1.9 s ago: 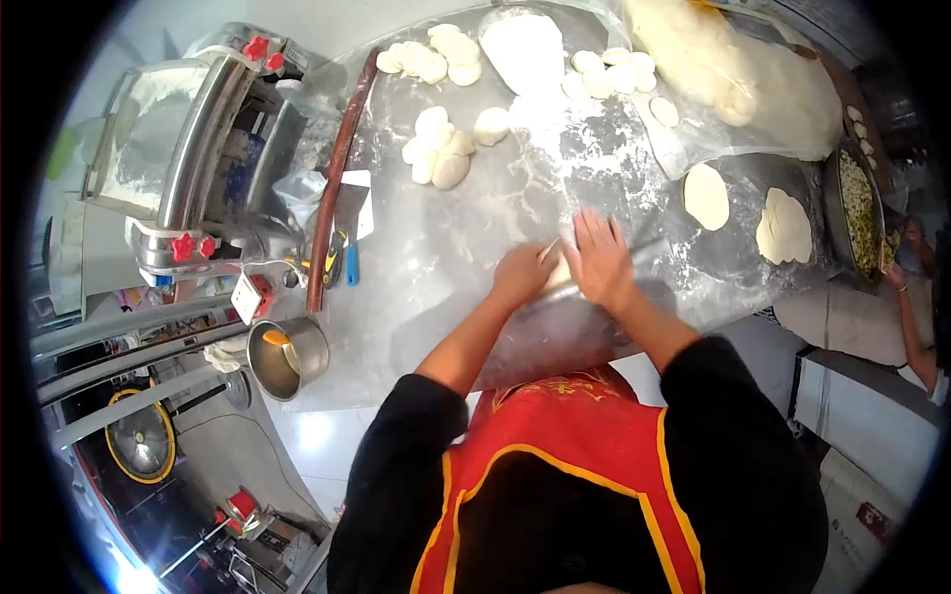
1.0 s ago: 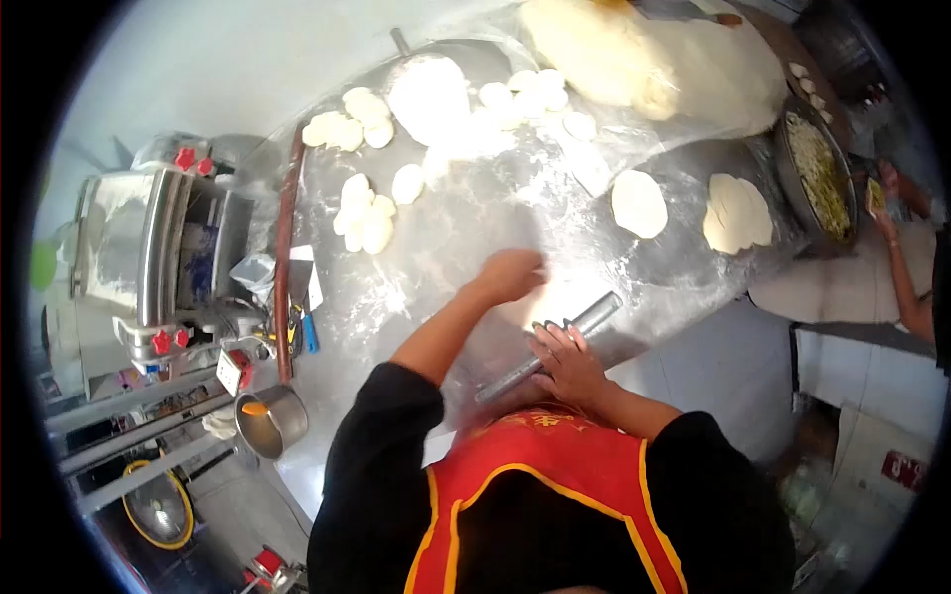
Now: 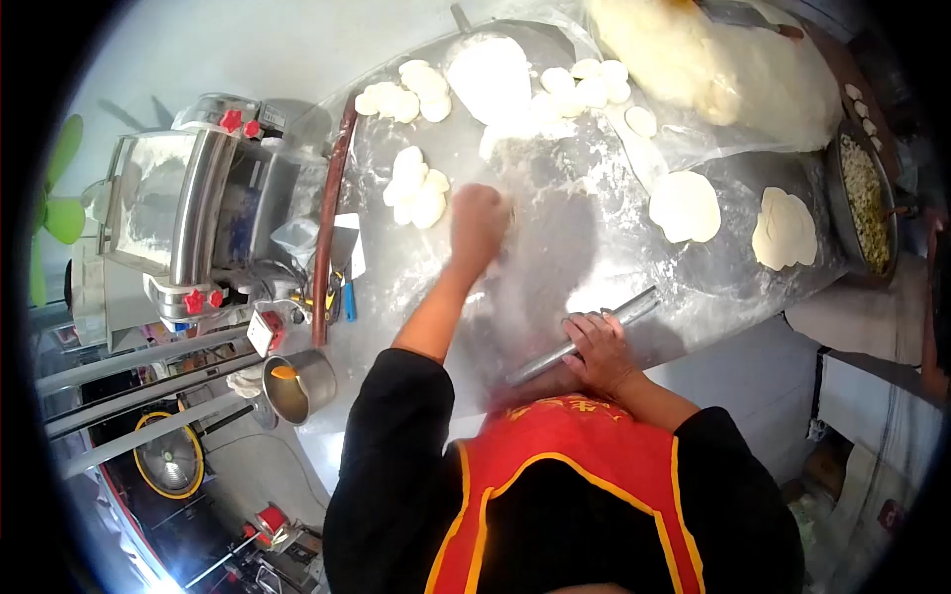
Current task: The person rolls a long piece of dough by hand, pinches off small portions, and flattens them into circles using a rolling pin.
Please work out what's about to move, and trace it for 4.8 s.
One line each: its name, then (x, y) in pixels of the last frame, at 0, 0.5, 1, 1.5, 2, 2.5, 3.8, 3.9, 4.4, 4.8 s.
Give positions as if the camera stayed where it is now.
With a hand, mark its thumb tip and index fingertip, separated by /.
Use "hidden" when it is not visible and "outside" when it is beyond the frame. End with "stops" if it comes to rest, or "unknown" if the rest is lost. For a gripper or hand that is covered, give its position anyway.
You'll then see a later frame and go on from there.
metal rolling pin: (582, 337) (586, 333) (582, 336) (558, 315) (540, 237) (555, 295) (584, 330) (584, 330) (572, 292) (568, 279)
round dough piece: (498, 215) (546, 249) (556, 248) (535, 280) (535, 280) (535, 280) (533, 296) (547, 299) stops
left hand: (507, 220)/(500, 205) (574, 237)/(565, 203) (574, 222)/(561, 190) (523, 330)/(503, 300) (502, 189)/(475, 158) (536, 329)/(515, 284) (554, 308)/(543, 292) (548, 295)/(536, 276) (536, 267)/(530, 263) (547, 270)/(541, 262)
right hand: (568, 359)/(568, 323) (568, 358)/(570, 324) (578, 359)/(575, 327) (584, 326)/(583, 298) (559, 185)/(568, 151) (573, 291)/(579, 254) (594, 343)/(591, 314) (587, 333)/(592, 301) (552, 269)/(563, 236) (534, 233)/(548, 202)

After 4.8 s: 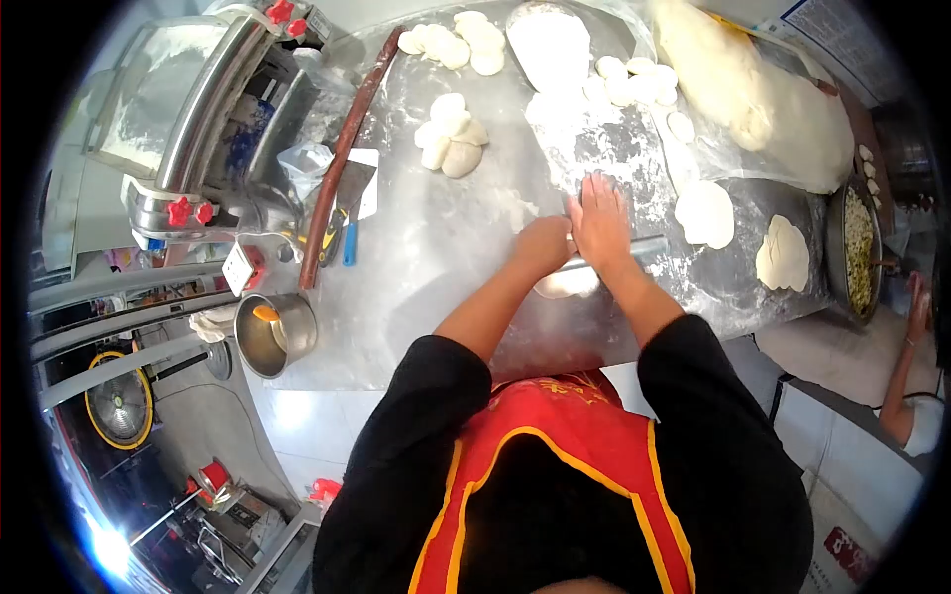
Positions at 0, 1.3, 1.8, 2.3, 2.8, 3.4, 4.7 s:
metal rolling pin: (594, 257) (580, 281) (577, 280) (573, 278) (599, 321) (590, 315) (591, 312)
round dough piece: (566, 267) (548, 271) (544, 273) (543, 267) (656, 244) (699, 211) (699, 211)
round dough piece: (461, 159) (461, 159) (461, 159) (461, 159) (461, 159) (445, 158) (574, 238)
left hand: (575, 243)/(567, 236) (544, 259)/(540, 248) (541, 263)/(538, 258) (534, 263)/(530, 264) (657, 225)/(656, 216) (458, 167)/(454, 150) (585, 236)/(583, 198)
right hand: (570, 204)/(588, 179) (560, 246)/(576, 215) (556, 240)/(571, 208) (552, 236)/(566, 206) (574, 341)/(581, 302) (571, 329)/(576, 298) (567, 333)/(575, 300)

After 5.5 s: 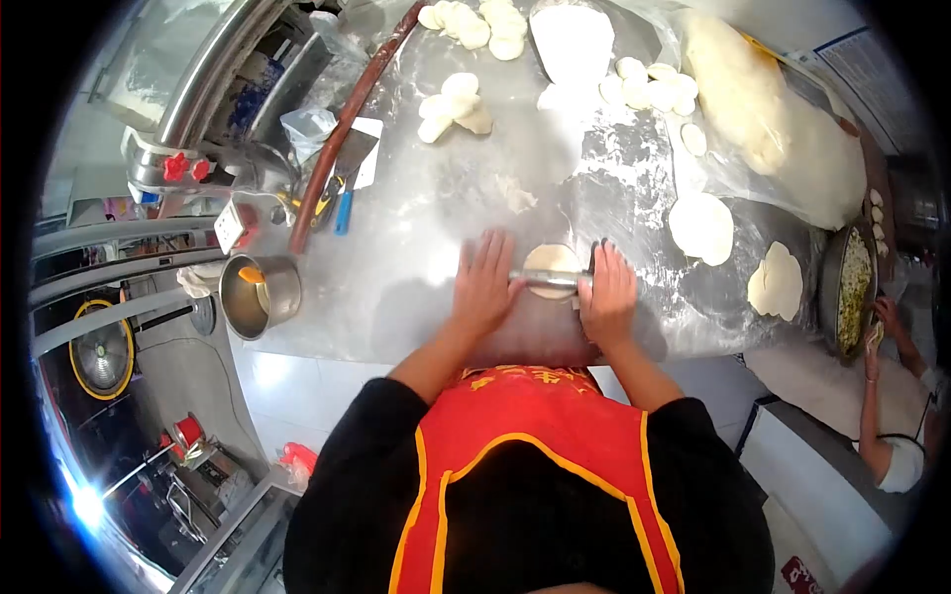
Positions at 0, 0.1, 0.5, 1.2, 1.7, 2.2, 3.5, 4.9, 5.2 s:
metal rolling pin: (550, 278) (551, 258) (554, 251) (583, 322) (581, 294) (572, 293) (567, 244) (576, 320) (576, 314)
round dough piece: (553, 270) (553, 270) (553, 270) (557, 271) (553, 264) (544, 261) (542, 260) (579, 269) (711, 230)
left hand: (521, 281)/(508, 241) (529, 236)/(514, 194) (532, 245)/(519, 200) (527, 248)/(531, 233) (550, 244)/(543, 240) (538, 235)/(535, 232) (542, 235)/(530, 238) (593, 248)/(590, 241) (594, 154)/(581, 125)
right hand: (582, 282)/(601, 248) (588, 239)/(607, 207) (585, 254)/(601, 217) (592, 330)/(602, 299) (572, 268)/(592, 239) (563, 271)/(584, 240) (539, 201)/(559, 172) (555, 344)/(563, 306) (554, 337)/(561, 303)

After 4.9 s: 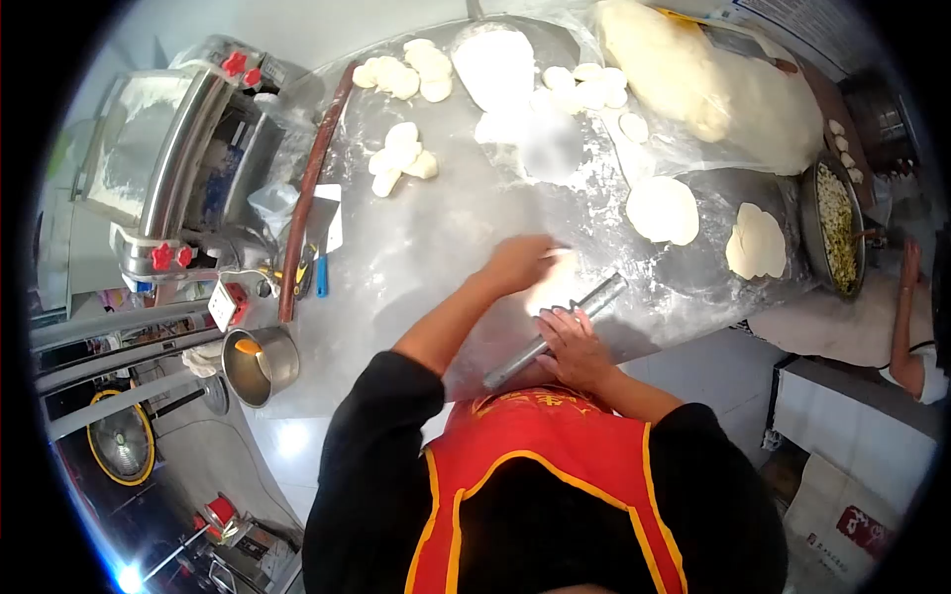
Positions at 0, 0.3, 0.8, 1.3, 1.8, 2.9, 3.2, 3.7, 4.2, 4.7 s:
metal rolling pin: (556, 331) (555, 326) (554, 326) (554, 327) (556, 325) (554, 331) (554, 330) (537, 316) (535, 320) (539, 326)
round dough piece: (551, 282) (671, 210) stops
round dough piece: hidden hidden (402, 152) (469, 245) (497, 251) (503, 248) (520, 283) (504, 285) (504, 297) (497, 307)
left hand: (554, 259)/(551, 253) (535, 169)/(516, 145) (420, 145)/(405, 137) (488, 246)/(479, 220) (536, 235)/(527, 196) (488, 258)/(486, 239) (514, 288)/(504, 269) (486, 279)/(479, 275) (482, 284)/(476, 282) (476, 293)/(470, 291)
right hand: (541, 360)/(539, 321) (538, 353)/(537, 319) (537, 351)/(535, 320) (537, 351)/(537, 319) (537, 352)/(537, 319) (552, 353)/(549, 318) (545, 326)/(557, 288) (535, 310)/(537, 274) (533, 319)/(530, 284) (527, 320)/(527, 280)

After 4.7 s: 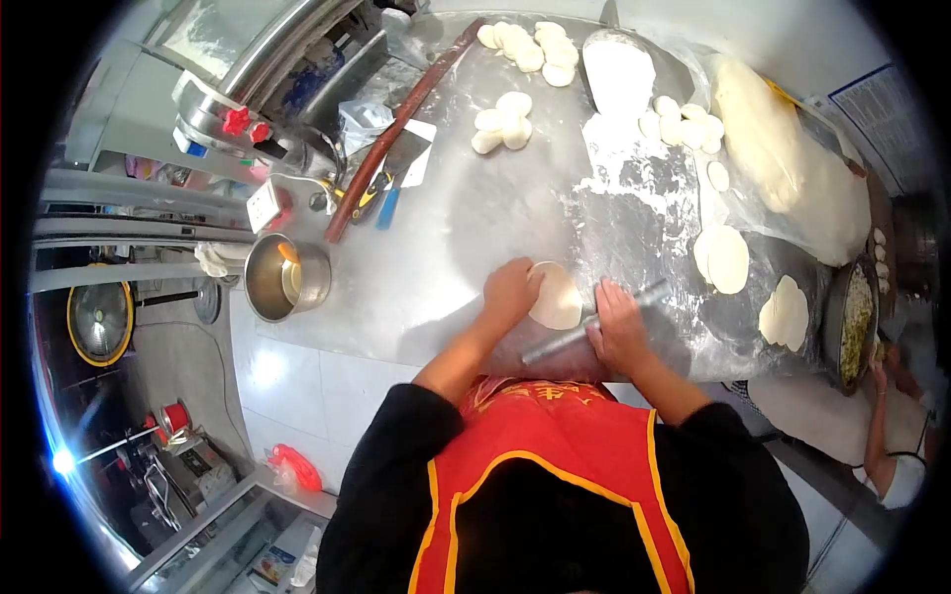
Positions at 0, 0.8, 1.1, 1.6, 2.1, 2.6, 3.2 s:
metal rolling pin: (594, 324) (589, 264) (595, 313) (592, 304) (595, 308) (609, 331) (608, 324)
round dough piece: (553, 296) (559, 291) (553, 303) (548, 298) (541, 304) (595, 278) (735, 260)
left hand: (544, 275)/(536, 272) (560, 259)/(552, 262) (536, 285)/(532, 286) (541, 285)/(539, 290) (532, 285)/(528, 287) (609, 264)/(606, 254) (530, 137)/(517, 115)
right hand: (585, 316)/(598, 278) (550, 225)/(566, 196) (581, 308)/(592, 273) (572, 284)/(584, 253) (573, 293)/(584, 260) (588, 355)/(599, 320) (583, 350)/(594, 316)

